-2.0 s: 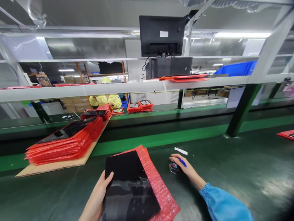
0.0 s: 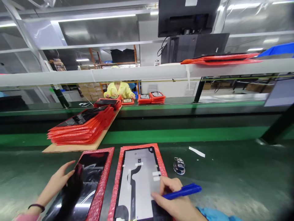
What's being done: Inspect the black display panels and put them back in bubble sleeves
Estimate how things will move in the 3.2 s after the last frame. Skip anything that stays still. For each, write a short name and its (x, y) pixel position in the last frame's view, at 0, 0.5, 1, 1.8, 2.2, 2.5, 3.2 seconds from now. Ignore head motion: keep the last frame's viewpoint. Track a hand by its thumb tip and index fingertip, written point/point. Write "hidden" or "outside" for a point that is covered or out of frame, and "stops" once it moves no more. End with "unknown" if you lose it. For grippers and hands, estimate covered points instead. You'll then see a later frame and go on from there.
black display panel: (80, 189) (76, 184) stops
black display panel: (139, 186) (137, 187) (139, 186) (146, 158) (139, 150) (137, 150) (134, 150)
blue pen: (180, 193) (175, 189) (178, 183) (200, 172) (192, 161) (189, 155) (184, 168)
red bubble sleeve: (90, 189) (82, 186) stops
left hand: (81, 169)/(76, 163) (117, 182)/(119, 175) (131, 175)/(129, 170) (130, 145)/(129, 139) (124, 138)/(124, 136) (122, 140)/(119, 131) (119, 146)/(114, 136)
right hand: (153, 195)/(164, 200) (154, 192)/(164, 198) (155, 179)/(162, 185) (173, 154)/(169, 140) (168, 146)/(164, 137) (168, 163)/(160, 137) (159, 154)/(156, 139)

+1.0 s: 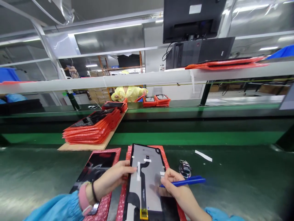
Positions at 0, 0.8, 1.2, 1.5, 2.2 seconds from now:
black display panel: (146, 183) (152, 157) (146, 149) (145, 149) (141, 149)
blue pen: (184, 182) (204, 171) (196, 161) (193, 155) (189, 167)
left hand: (138, 172)/(136, 168) (138, 144)/(137, 139) (133, 138)/(132, 136) (131, 140)/(128, 132) (128, 145)/(123, 136)
right hand: (161, 177)/(168, 184) (178, 153)/(175, 141) (174, 145)/(170, 138) (173, 161)/(166, 137) (165, 153)/(162, 139)

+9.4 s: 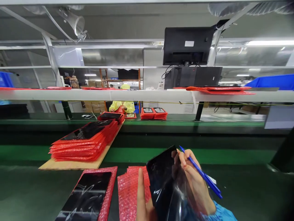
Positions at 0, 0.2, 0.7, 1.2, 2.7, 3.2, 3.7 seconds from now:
black display panel: (170, 189) (168, 191) (168, 195) (165, 200) (181, 197) stops
blue pen: (201, 173) (197, 170) (196, 167) (195, 167) (198, 162) (197, 164) (199, 165)
left hand: (143, 194)/(138, 163) (140, 190)/(127, 172) (140, 192)/(141, 159) (132, 181)/(136, 161) (154, 200)/(143, 172) (168, 211)/(165, 178) unknown
right hand: (182, 162)/(188, 161) (179, 162)/(185, 160) (179, 158)/(183, 154) (178, 159)/(182, 157) (182, 148)/(180, 148) stops

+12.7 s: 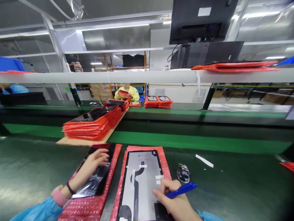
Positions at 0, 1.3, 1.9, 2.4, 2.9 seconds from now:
black display panel: (94, 172) (98, 155) (98, 155) (98, 155) hidden
black display panel: (142, 186) (147, 165) (141, 151) (140, 149) (137, 152)
blue pen: (179, 192) hidden (201, 168) (191, 170) (188, 177)
red bubble sleeve: (96, 183) (90, 179) hidden hidden hidden
left hand: (107, 154)/(107, 151) (137, 149)/(132, 132) (130, 139)/(123, 124) (131, 140)/(121, 125) (129, 143)/(120, 126)

